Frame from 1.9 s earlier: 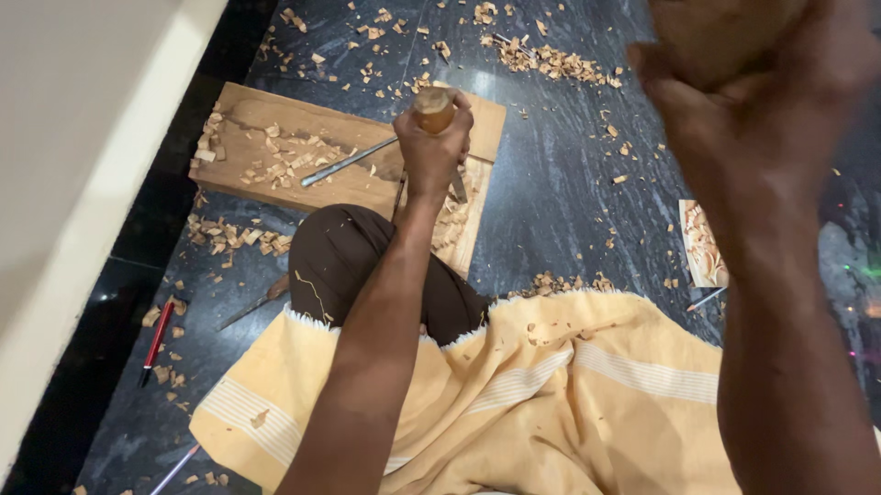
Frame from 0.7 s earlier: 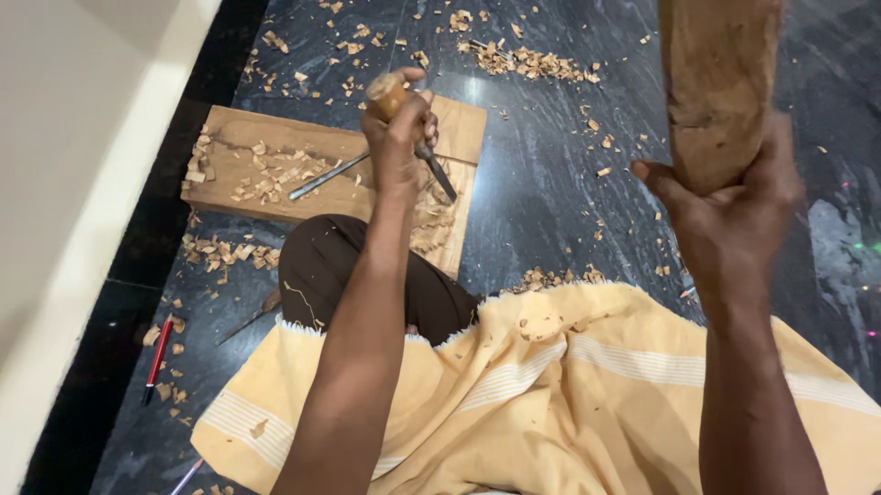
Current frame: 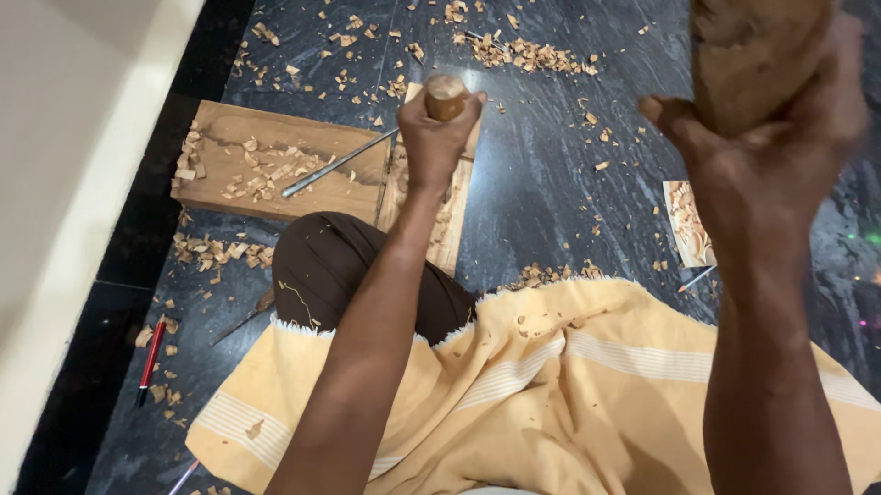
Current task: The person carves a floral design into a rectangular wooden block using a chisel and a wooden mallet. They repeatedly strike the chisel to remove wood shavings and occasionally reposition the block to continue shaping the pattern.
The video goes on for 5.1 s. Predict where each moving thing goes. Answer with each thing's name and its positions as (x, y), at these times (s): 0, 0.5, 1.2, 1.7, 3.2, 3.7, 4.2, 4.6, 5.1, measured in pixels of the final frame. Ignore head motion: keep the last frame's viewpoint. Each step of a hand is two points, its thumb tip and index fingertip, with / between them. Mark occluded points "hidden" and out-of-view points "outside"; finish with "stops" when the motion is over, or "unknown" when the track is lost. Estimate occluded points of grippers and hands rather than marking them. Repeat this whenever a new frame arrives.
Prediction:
chisel with a round wooden handle: (443, 115) (454, 125) (445, 117) (473, 126) (461, 117) (435, 136) (514, 113) (583, 163) (539, 193)
wooden block mallet: (757, 58) (540, 89) (686, 70) (565, 60) (665, 39) (595, 119) (567, 265) (569, 270) (619, 252)
left hand: (483, 95)/(472, 94) (481, 108)/(471, 99) (484, 99)/(478, 103) (498, 133)/(497, 127) (488, 105)/(483, 100) (417, 70)/(423, 81) (538, 115)/(538, 88) (623, 163)/(617, 125) (601, 191)/(588, 178)
right hand: (658, 123)/(748, 59) (577, 138)/(593, 69) (646, 127)/(734, 59) (583, 120)/(602, 45) (607, 77)/(666, 23) (590, 196)/(633, 137) (549, 305)/(560, 300) (548, 302)/(560, 295) (594, 279)/(597, 287)

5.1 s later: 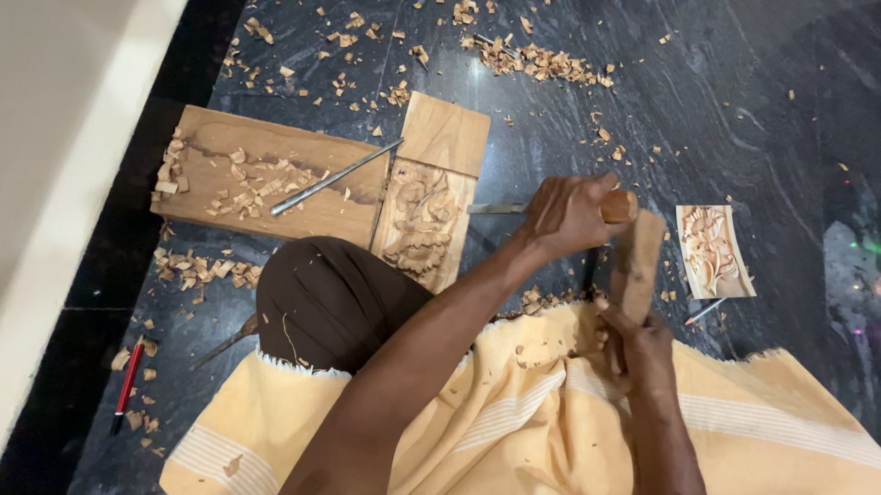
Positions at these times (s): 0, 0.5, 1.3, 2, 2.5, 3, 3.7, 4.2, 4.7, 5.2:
chisel with a round wooden handle: (553, 208) (553, 204) (545, 199) (554, 207) (552, 198) (550, 198) (548, 200) (577, 208) (554, 200) (555, 199)
wooden block mallet: (635, 278) (674, 230) (679, 213) (775, 224) (776, 222) (750, 194) (710, 208) (716, 227) (807, 235) (727, 203)
left hand: (622, 213)/(609, 196) (603, 204)/(610, 189) (597, 192)/(604, 176) (602, 194)/(612, 187) (599, 189)/(606, 168) (596, 188)/(605, 172) (593, 190)/(602, 179) (623, 214)/(639, 195) (605, 196)/(608, 177) (604, 201)/(611, 180)
right hand: (604, 304)/(607, 312) (627, 268)/(665, 259) (629, 253)/(662, 240) (687, 258)/(736, 250) (687, 249)/(735, 245) (650, 230)/(682, 227) (635, 247)/(662, 245) (645, 265)/(678, 256) (717, 260)/(765, 253) (638, 256)/(664, 240)

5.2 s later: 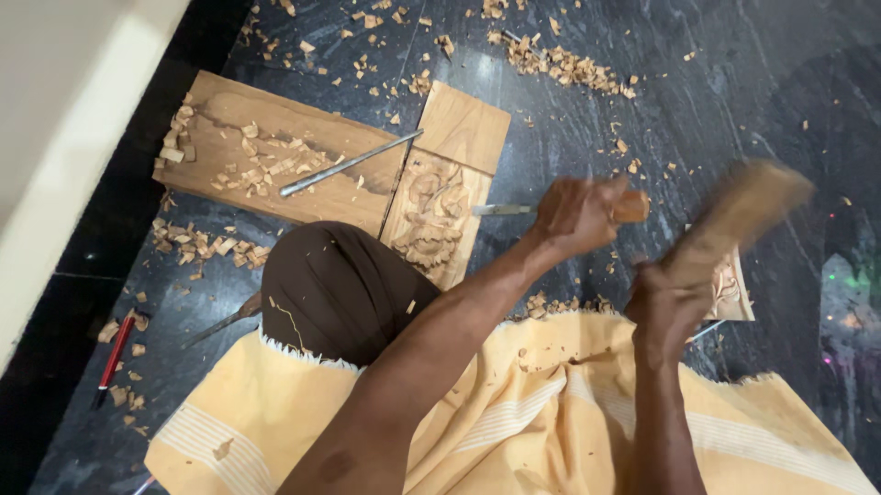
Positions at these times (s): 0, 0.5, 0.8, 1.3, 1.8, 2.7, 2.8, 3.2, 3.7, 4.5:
chisel with a round wooden handle: (560, 208) (559, 216) (581, 235) (561, 229) (557, 225) (553, 227) (551, 229) (554, 243) (539, 242) (545, 214)
wooden block mallet: (727, 227) (666, 253) (732, 274) (784, 290) (696, 277) (692, 279) (659, 276) (733, 314) (657, 293) (652, 309)
left hand: (609, 214)/(618, 194) (609, 219)/(618, 209) (626, 244)/(637, 256) (596, 247)/(618, 228) (592, 239)/(616, 225) (590, 241)/(619, 225) (586, 243)/(616, 227) (590, 265)/(607, 256) (569, 270)/(595, 261) (584, 227)/(595, 194)
right hand: (636, 271)/(663, 258) (619, 287)/(658, 277) (654, 297)/(690, 295) (680, 303)/(724, 307) (622, 294)/(654, 294) (612, 301)/(649, 300) (600, 303)/(642, 300) (642, 322)/(686, 323) (591, 319)/(618, 313) (585, 335)/(615, 332)

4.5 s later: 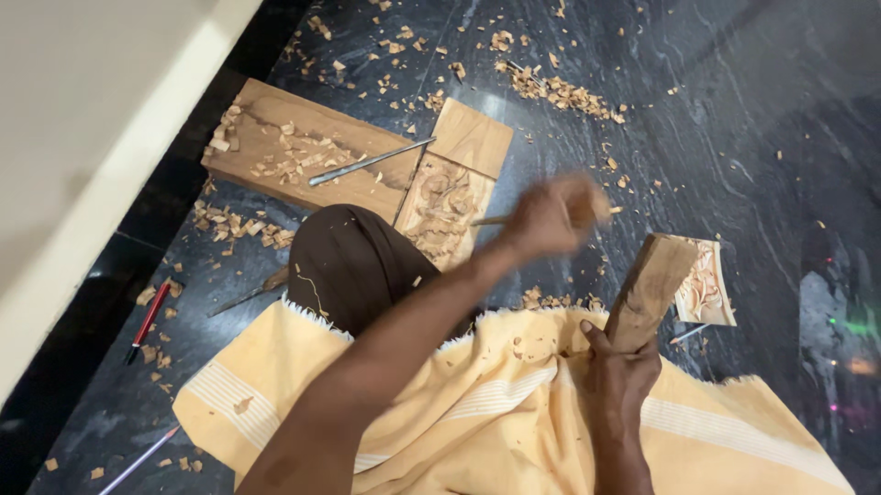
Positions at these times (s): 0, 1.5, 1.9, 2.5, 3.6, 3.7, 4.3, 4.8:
chisel with a round wooden handle: (548, 213) (487, 138) (511, 147) (492, 149) (463, 132) (469, 133) (478, 131) (470, 140)
wooden block mallet: (647, 298) (627, 294) (663, 215) (589, 95) (671, 236) (667, 247) (670, 210) (531, 81)
left hand: (584, 224)/(593, 194) (534, 111)/(521, 118) (551, 150)/(546, 148) (521, 147)/(523, 143) (497, 79)/(485, 88) (509, 86)/(493, 105) (512, 117)/(500, 117) (502, 115)/(493, 123)
right hand: (587, 323)/(614, 322) (573, 323)/(599, 319) (598, 267)/(648, 246) (604, 156)/(653, 119) (607, 277)/(656, 264) (605, 286)/(653, 277) (601, 261)/(652, 251) (583, 134)/(602, 98)

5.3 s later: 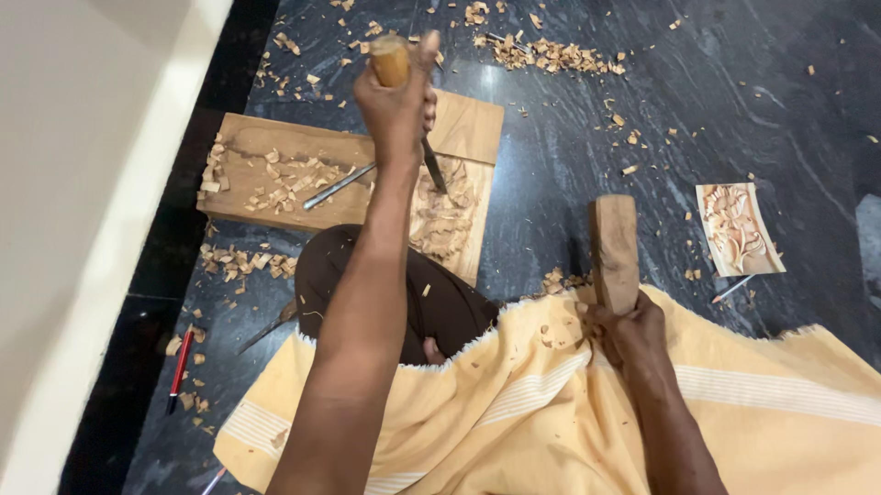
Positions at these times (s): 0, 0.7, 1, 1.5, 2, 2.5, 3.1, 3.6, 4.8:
chisel with a round wooden handle: (412, 113) (435, 117) (440, 117) (388, 94) (426, 117) (432, 124) (432, 125) (461, 119) (421, 125)
wooden block mallet: (615, 261) (614, 246) (615, 247) (614, 254) (604, 266) (602, 264) (602, 265) (645, 73) (655, 107)
left hand: (430, 50)/(416, 60) (465, 59)/(453, 73) (469, 65)/(461, 74) (413, 43)/(393, 27) (447, 62)/(440, 65) (460, 66)/(454, 90) (458, 69)/(454, 91) (489, 104)/(483, 110) (440, 73)/(432, 78)
right hand: (583, 302)/(599, 286) (578, 291)/(597, 278) (578, 291)/(599, 275) (583, 288)/(591, 288) (580, 287)/(581, 292) (578, 286)/(580, 289) (579, 286)/(581, 290) (569, 140)/(639, 85) (627, 187)/(686, 162)

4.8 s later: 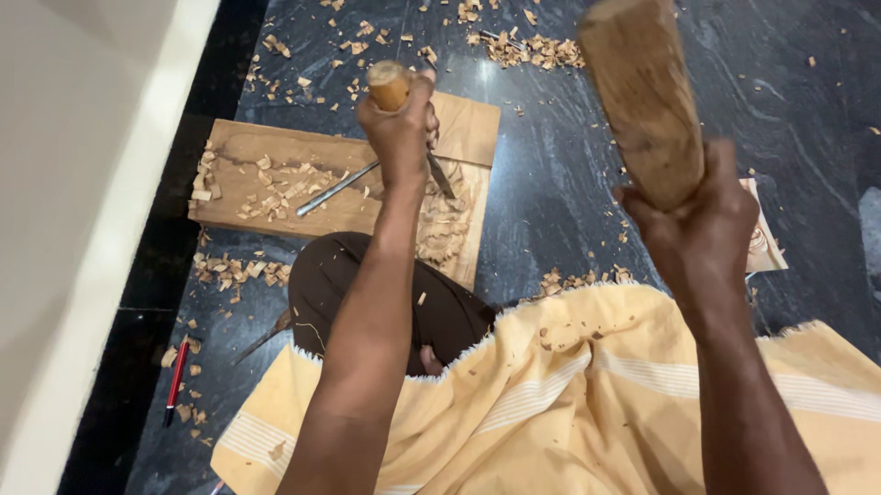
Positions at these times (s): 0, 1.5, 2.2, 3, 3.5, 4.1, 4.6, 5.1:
chisel with a round wooden handle: (413, 132) (425, 130) (422, 128) (427, 133) (415, 143) (417, 149) (438, 137) (467, 138)
wooden block mallet: (644, 107) hidden (656, 197) (590, 262) (618, 154) (406, 57) (659, 33) (531, 94)
left hand: (430, 80)/(422, 84) (449, 101)/(441, 99) (452, 95)/(447, 92) (445, 82)/(447, 99) (426, 91)/(427, 99) (427, 101)/(421, 100) (462, 103)/(453, 103) (498, 119)/(490, 108)

